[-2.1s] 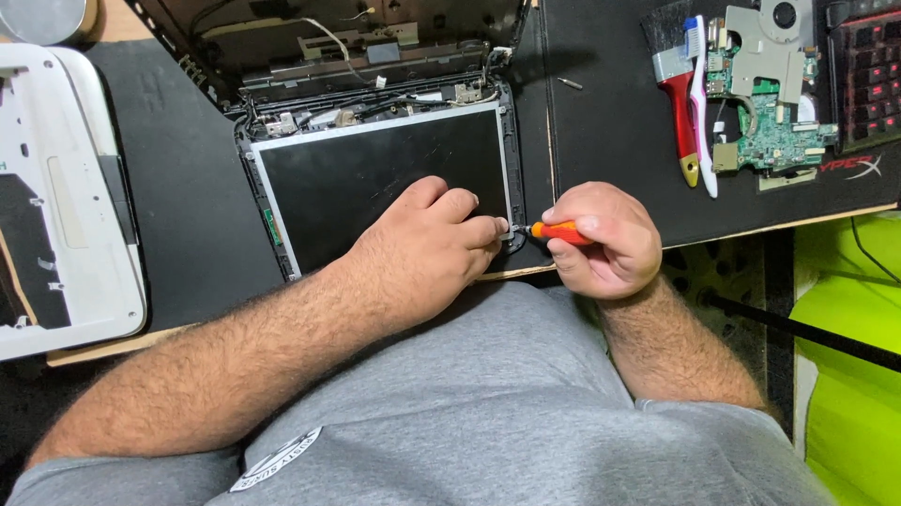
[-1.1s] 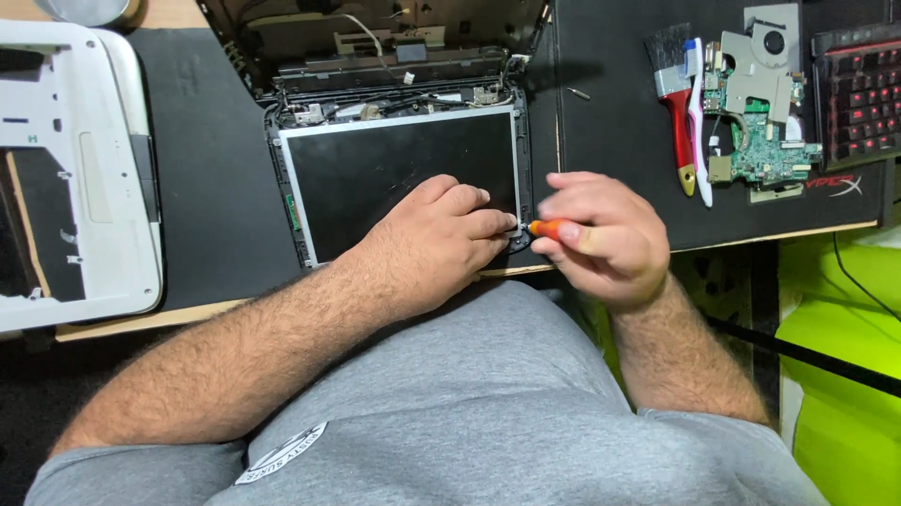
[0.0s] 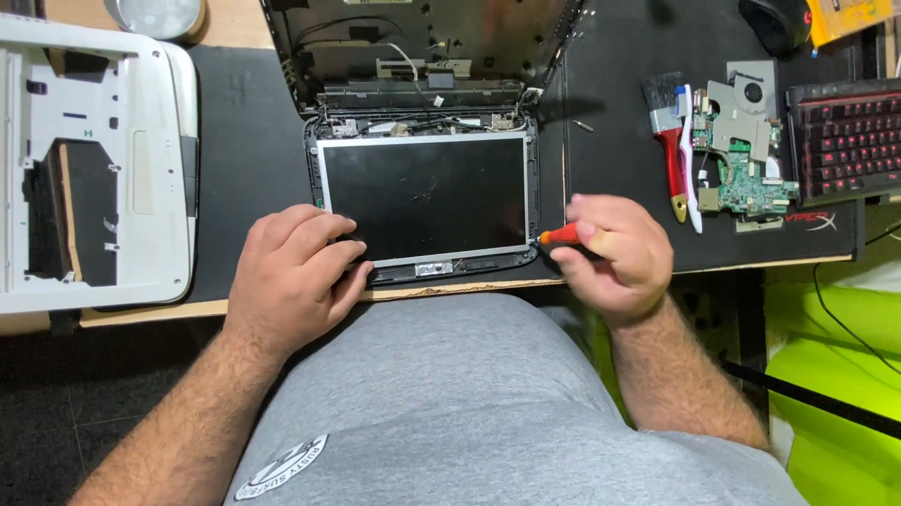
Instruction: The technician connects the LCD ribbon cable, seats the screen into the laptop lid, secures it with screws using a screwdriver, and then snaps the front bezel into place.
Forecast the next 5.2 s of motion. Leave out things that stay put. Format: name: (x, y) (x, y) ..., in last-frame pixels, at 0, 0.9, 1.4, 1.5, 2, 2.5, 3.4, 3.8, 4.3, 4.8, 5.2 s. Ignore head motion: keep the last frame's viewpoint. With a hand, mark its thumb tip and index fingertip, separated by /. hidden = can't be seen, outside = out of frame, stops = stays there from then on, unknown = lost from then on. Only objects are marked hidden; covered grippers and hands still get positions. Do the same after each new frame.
orange-handled screwdriver: (563, 235) (560, 234) (558, 243) (559, 244) (561, 245) (556, 249) (453, 162) (458, 159) (458, 161) (451, 160) (458, 157)
left hand: (365, 254)/(359, 247) (366, 256)/(359, 246) (366, 255)/(359, 246) (367, 257)/(358, 246) (368, 257)/(359, 246) (364, 263)/(356, 250) (367, 262)/(360, 239) (411, 232)/(399, 158) (426, 201)/(400, 129) (426, 193)/(403, 130) (430, 185)/(404, 128)
right hand: (552, 250)/(572, 237) (543, 241)/(564, 232) (543, 244)/(558, 243) (543, 246)/(557, 245) (542, 246)/(566, 244) (540, 246)/(564, 247) (428, 161)/(413, 128) (430, 161)/(422, 120) (433, 165)/(424, 125) (428, 164)/(419, 131) (436, 160)/(425, 133)

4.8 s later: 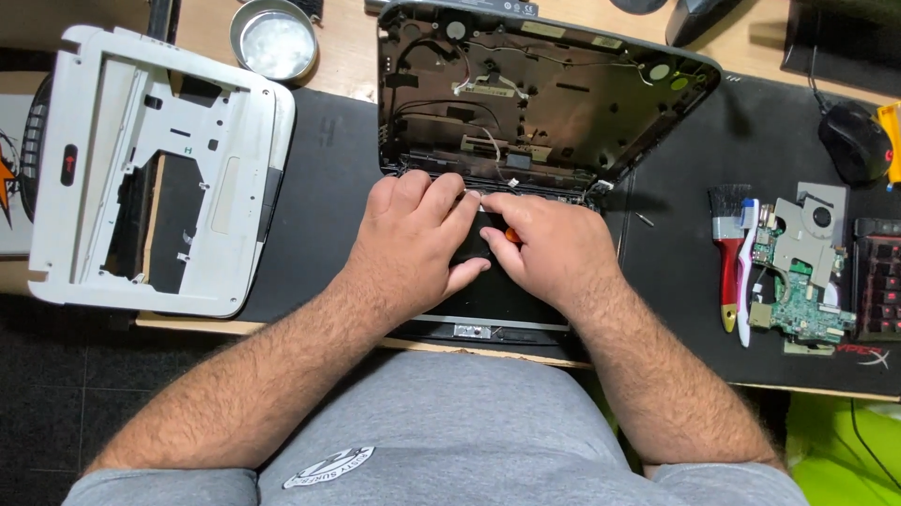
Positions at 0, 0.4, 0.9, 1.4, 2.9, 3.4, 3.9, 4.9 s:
orange-handled screwdriver: (511, 235) (518, 234) (545, 241) (536, 239) outside (804, 96) (738, 130) (714, 134)
white screen bezel: (152, 173) (152, 173) (152, 173) (152, 173) (152, 173) (152, 173) (152, 173) (171, 179)
left hand: (482, 263)/(471, 201) (486, 256)/(473, 199) (489, 259)/(492, 201) (501, 270)/(497, 198) (578, 307)/(568, 288) (544, 290)/(525, 278) (520, 346)/(491, 334) (54, 247)/(50, 250)
right hand: (489, 236)/(485, 201) (497, 234)/(491, 205) (530, 229)/(514, 208) (517, 235)/(510, 206) outside (808, 103)/(833, 86) (718, 118)/(721, 96) (694, 125)/(710, 107)

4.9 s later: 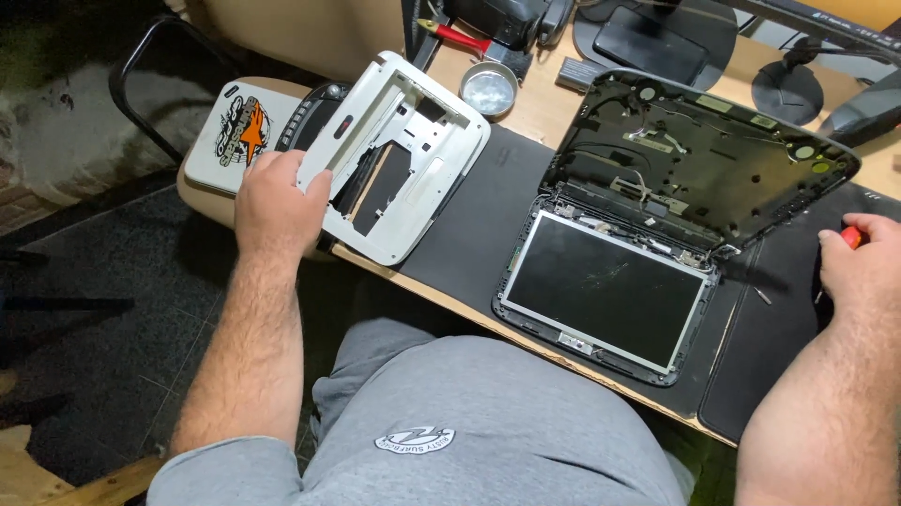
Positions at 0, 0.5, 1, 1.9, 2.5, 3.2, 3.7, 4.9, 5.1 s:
white screen bezel: (386, 157) (440, 224) (575, 312) (593, 285) (593, 284) (598, 288) (599, 280) stops
left hand: (323, 172)/(313, 176) (374, 197)/(375, 178) (558, 248)/(565, 224) (555, 228)/(551, 203) (542, 225)/(540, 192) (523, 328)/(531, 289) (523, 316)/(522, 305) stops
right hand: (826, 230)/(846, 217) (888, 216)/outside (690, 350)/(739, 295) (687, 320)/(713, 288) (687, 311)/(710, 282) (642, 374)/(654, 345) (635, 368)/(633, 363) stops

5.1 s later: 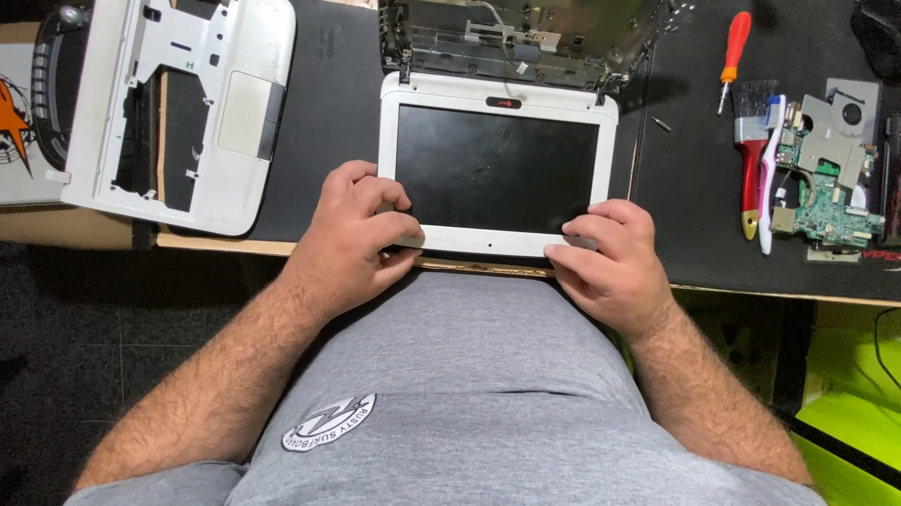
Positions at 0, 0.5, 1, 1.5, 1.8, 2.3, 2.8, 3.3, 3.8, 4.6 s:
white screen bezel: (496, 166) (499, 154) (506, 152) (504, 144) (502, 140) (501, 133) (502, 134) (494, 142) (494, 144) (506, 145)
open laptop chassis with LCD screen: (501, 104) (502, 94) (507, 94) (505, 88) (508, 84) (510, 79) (512, 75) (511, 79) stops
left hand: (420, 245)/(414, 235) (442, 225)/(445, 232) (470, 220)/(464, 231) (500, 214)/(495, 222) (513, 205)/(504, 210) (534, 202)/(517, 207) (539, 206)/(530, 205) (548, 230)/(539, 225) (532, 227)/(515, 228) (450, 196)/(433, 192)
right hand: (550, 252)/(549, 250) (579, 238)/(571, 237) (534, 225)/(532, 232) (540, 215)/(541, 227) (552, 200)/(552, 213) (561, 202)/(564, 212) (616, 212)/(618, 213) (608, 210)/(615, 213) (609, 212)/(616, 218) (619, 226)/(632, 232)

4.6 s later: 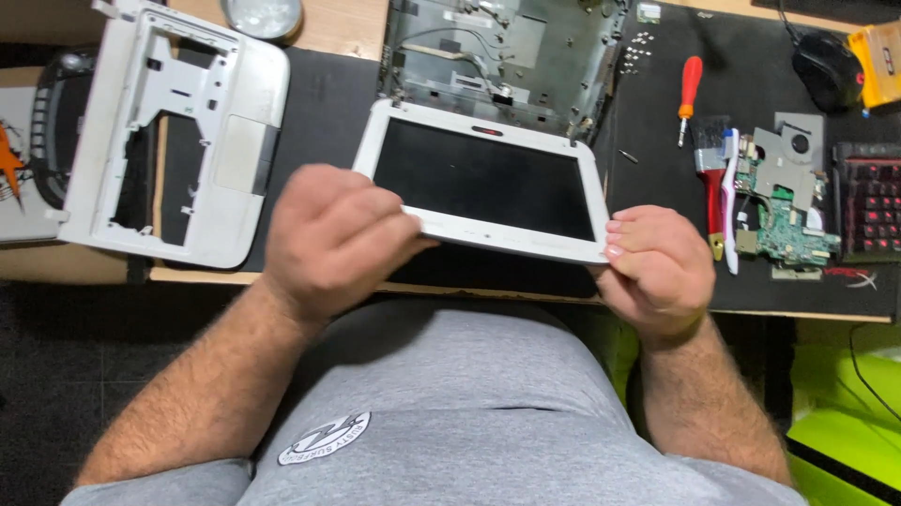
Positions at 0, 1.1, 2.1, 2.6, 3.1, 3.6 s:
white screen bezel: (481, 180) (476, 187) (477, 186) (472, 213) stops
open laptop chassis with LCD screen: (487, 125) (482, 129) (483, 127) (481, 147) stops
left hand: (431, 227)/(415, 224) (369, 214)/(369, 228) (355, 197)/(349, 217) (381, 264)/(358, 257) (359, 202)/(357, 166) (359, 218)/(369, 194)
right hand: (589, 250)/(602, 256) (587, 249)/(614, 263) (581, 254)/(612, 266) (555, 285)/(564, 292) (505, 283)/(517, 269) (389, 278)/(372, 219)

